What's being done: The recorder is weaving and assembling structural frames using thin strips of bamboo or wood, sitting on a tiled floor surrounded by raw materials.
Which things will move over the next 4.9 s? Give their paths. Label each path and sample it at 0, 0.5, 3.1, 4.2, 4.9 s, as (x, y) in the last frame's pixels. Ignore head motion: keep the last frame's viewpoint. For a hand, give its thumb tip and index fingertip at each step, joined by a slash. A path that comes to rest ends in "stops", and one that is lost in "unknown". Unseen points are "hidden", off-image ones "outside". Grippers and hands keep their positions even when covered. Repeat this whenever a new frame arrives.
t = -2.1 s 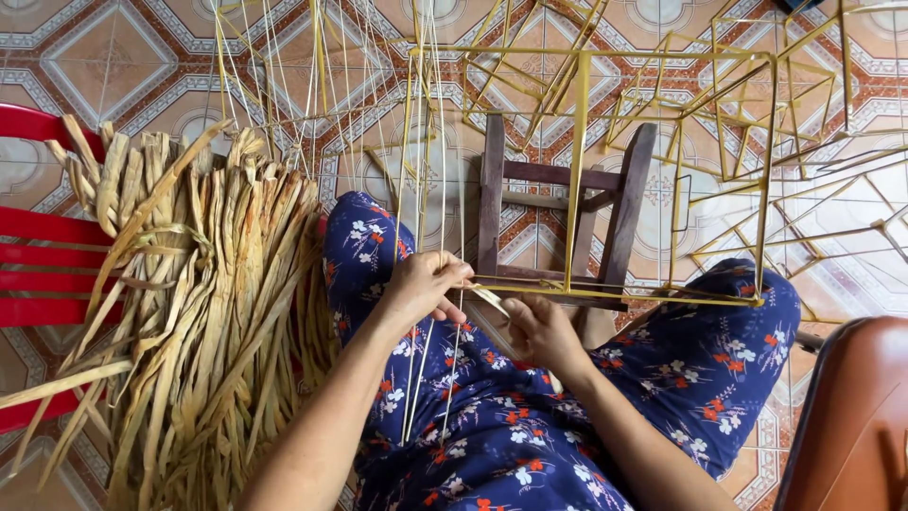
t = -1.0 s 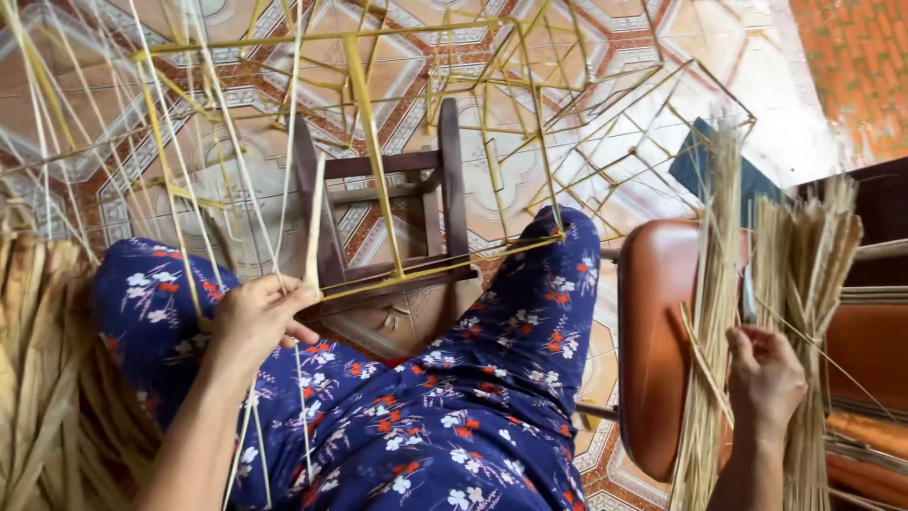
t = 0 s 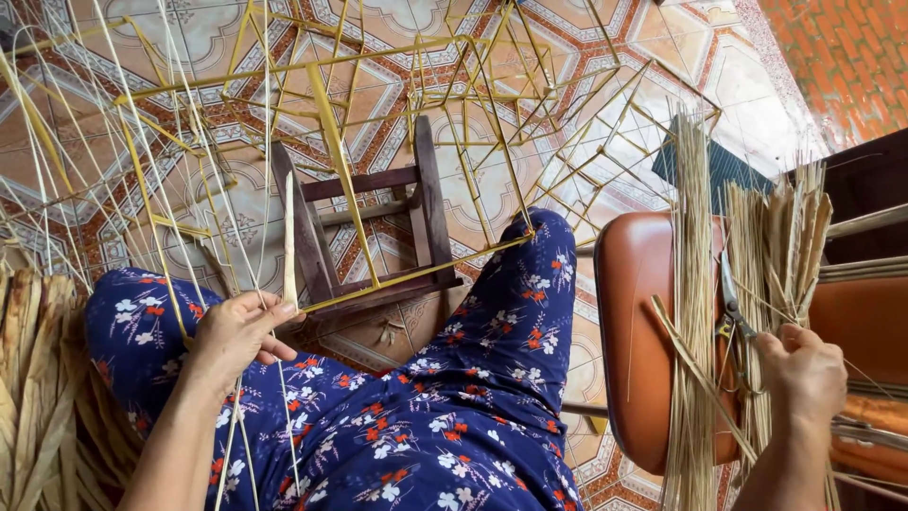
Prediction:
thin bamboo stick: hidden (737, 241) (397, 168) (319, 228) (284, 269)
left hand: (287, 307)/(292, 309) (288, 304)/(293, 308) (291, 292)/(295, 296) (287, 290)/(294, 297) (285, 293)/(295, 289)
right hand: (771, 339)/(787, 338) (741, 343)/(747, 345) outside/(516, 3) (295, 86)/(293, 93) (262, 169)/(259, 170)

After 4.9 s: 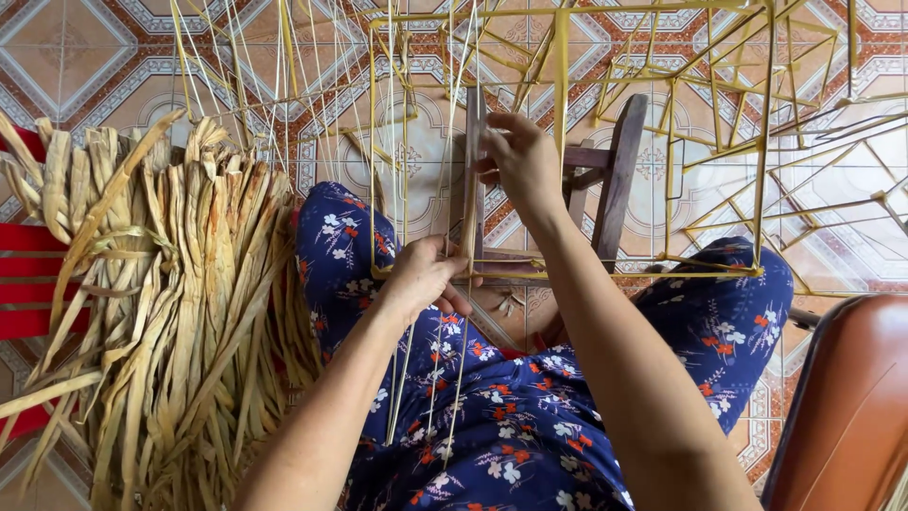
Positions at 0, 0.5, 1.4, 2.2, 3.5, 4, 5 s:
yellow wire basket frame: (562, 145) (563, 148) (559, 154) (566, 148) (566, 157) stops
short flat dried fibre strip: (470, 213) (479, 209) (485, 253) (502, 268) (516, 262) (531, 246) (530, 244)
thin bamboo stick: (470, 234) (458, 233) (493, 224) (474, 206) (477, 217) (479, 207) (509, 203)
left hand: (463, 257)/(470, 256) (463, 256)/(457, 248) (462, 259)/(475, 251) (488, 269)/(480, 265) (499, 276)/(495, 259) (504, 282)/(501, 287) (500, 278)/(494, 288)
right hand: (487, 130)/(481, 130) (475, 282)/(484, 234) (488, 254)/(492, 239) (531, 252)/(504, 256) (554, 259)/(525, 276) outside outside

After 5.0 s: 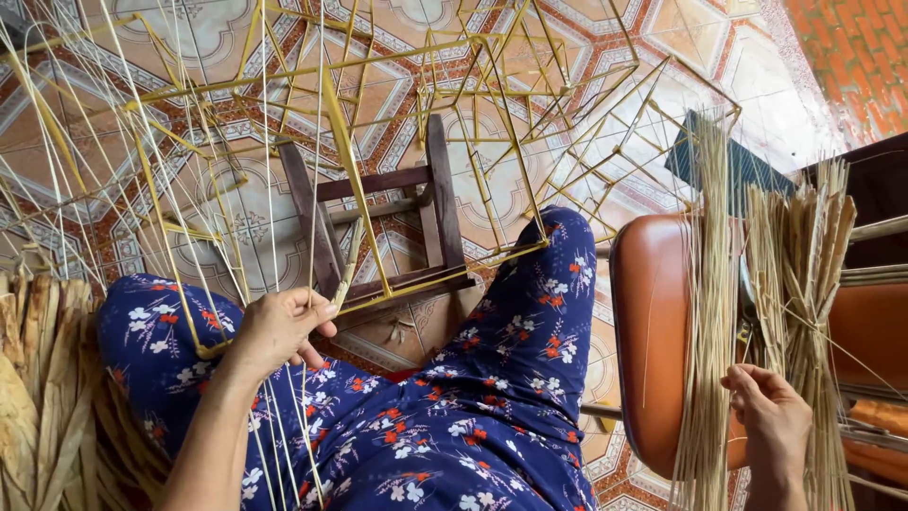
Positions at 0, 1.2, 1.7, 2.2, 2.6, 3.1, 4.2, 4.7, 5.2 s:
short flat dried fibre strip: (349, 265) (328, 258) (327, 256) (316, 255) (302, 255) (298, 255) (298, 268) (315, 285) (343, 315)
thin bamboo stick: (314, 234) (302, 236) (306, 237) (303, 239) (291, 243) stops
thin bamboo stick: hidden (709, 275) (742, 258) (611, 239) (496, 222) (335, 197) (302, 199) (330, 245) (303, 272)
left hand: (329, 306)/(330, 318) (319, 309)/(322, 316) (321, 302)/(321, 305) (317, 296)/(316, 299) (310, 295)/(309, 298) (305, 293)/(309, 294) (298, 297)/(305, 291) (307, 299)/(316, 292) (315, 298)/(320, 299)
right hand: (740, 371)/(738, 367) (702, 344)/(705, 342) (761, 333)/(756, 325) unknown

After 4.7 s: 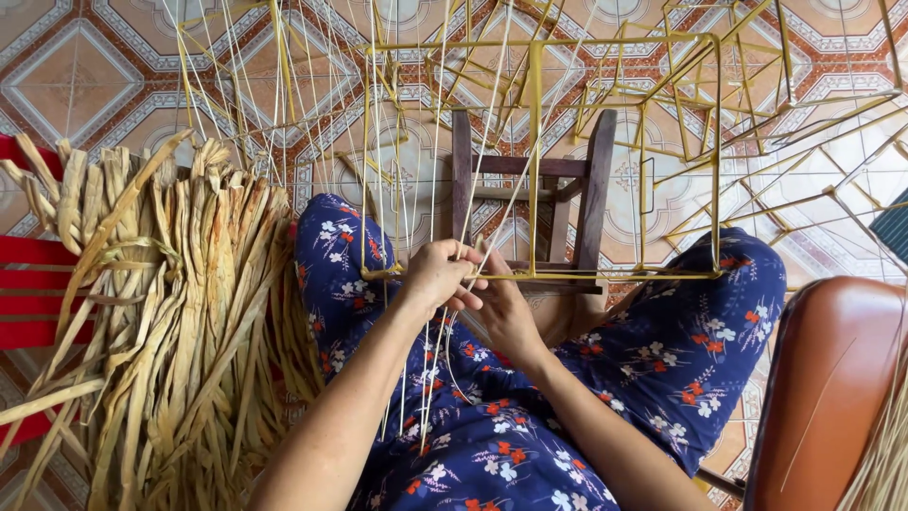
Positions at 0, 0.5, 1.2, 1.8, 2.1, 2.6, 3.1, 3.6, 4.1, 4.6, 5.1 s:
yellow wire basket frame: (535, 159) (539, 163) (534, 166) (537, 164) (537, 166) (546, 167) (543, 169) (530, 177) stops
short flat dried fibre strip: (478, 253) (497, 288) (501, 281) (510, 281) (508, 282) (506, 274) (510, 252) (506, 256) stops
thin bamboo stick: (467, 216) (474, 211) (479, 215) (474, 221) (472, 228) (485, 211) (475, 207) (474, 211) (473, 215) stops
thin bamboo stick: (504, 220) (476, 238) (478, 237) (490, 221) (493, 227) (496, 204) (486, 215) (484, 221) stops
left hand: (468, 263)/(475, 259) (480, 265)/(481, 267) (485, 273)/(482, 281) (479, 358)/(487, 338) (457, 382)/(453, 367) (501, 277)/(495, 270) (506, 272)/(502, 275) (502, 277)/(498, 280) stops
right hand: (473, 293)/(480, 257) (520, 289)/(517, 305) (503, 301)/(500, 289) (536, 283)/(522, 296) (538, 277)/(522, 294) (533, 257)/(518, 269) (847, 395)/(839, 387) (904, 508)/(906, 509) outside outside unknown

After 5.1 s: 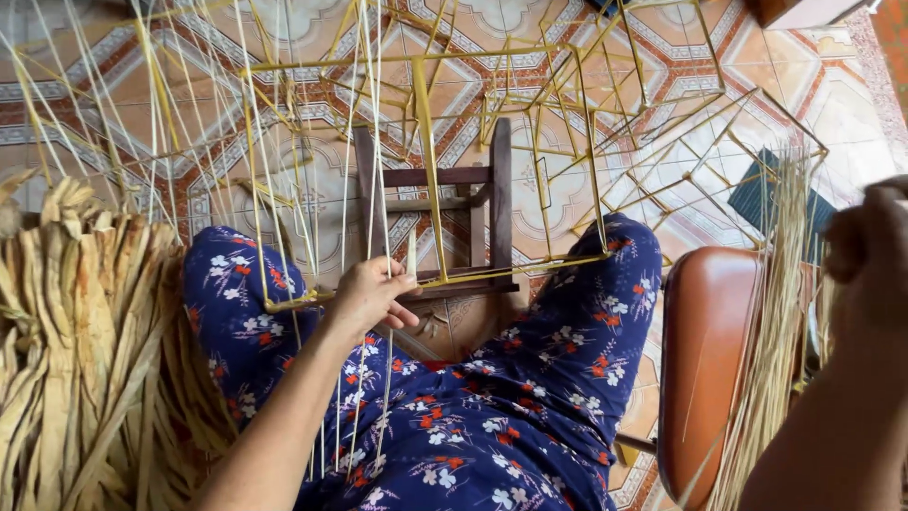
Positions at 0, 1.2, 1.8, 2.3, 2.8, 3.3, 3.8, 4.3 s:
short flat dried fibre strip: (411, 255) (405, 249) (406, 246) (411, 271) (429, 281) (424, 280) (435, 273) hidden
thin bamboo stick: hidden (413, 213) (412, 231) (406, 229) (409, 223) (398, 217) (402, 216) hidden

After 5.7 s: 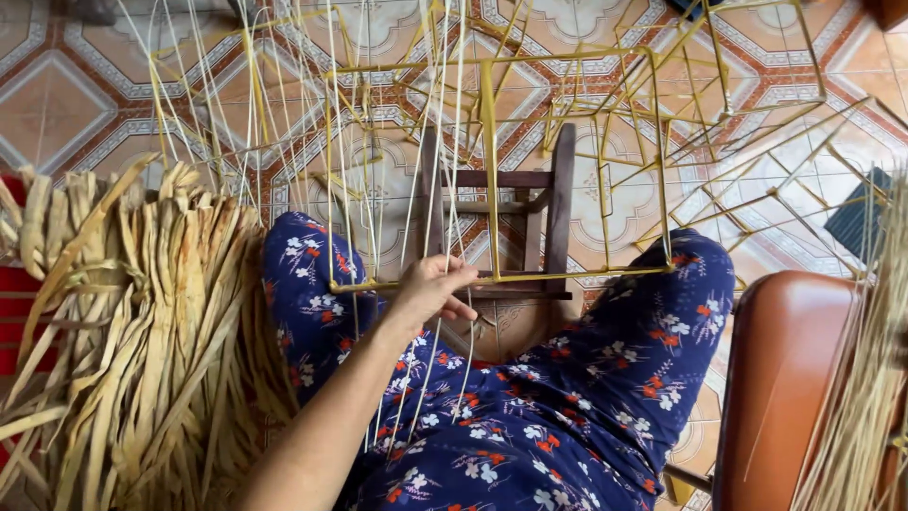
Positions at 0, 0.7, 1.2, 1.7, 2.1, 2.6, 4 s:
thin bamboo stick: (445, 220) (431, 218) (430, 218) (426, 219) (426, 217) (431, 215) (434, 230)
thin bamboo stick: (472, 241) (465, 223) (464, 222) (461, 221) (458, 218) (458, 220) (476, 230)
long flat dried fibre strip: hidden (640, 309) (620, 277) (631, 265) (618, 272) (494, 169) (484, 360)
right hand: (766, 335)/(762, 317) (495, 280)/(499, 272) (491, 290)/(488, 270) (481, 266)/(486, 253) (495, 261)/(489, 251) (499, 265)/(501, 265) (492, 339)/(495, 336)

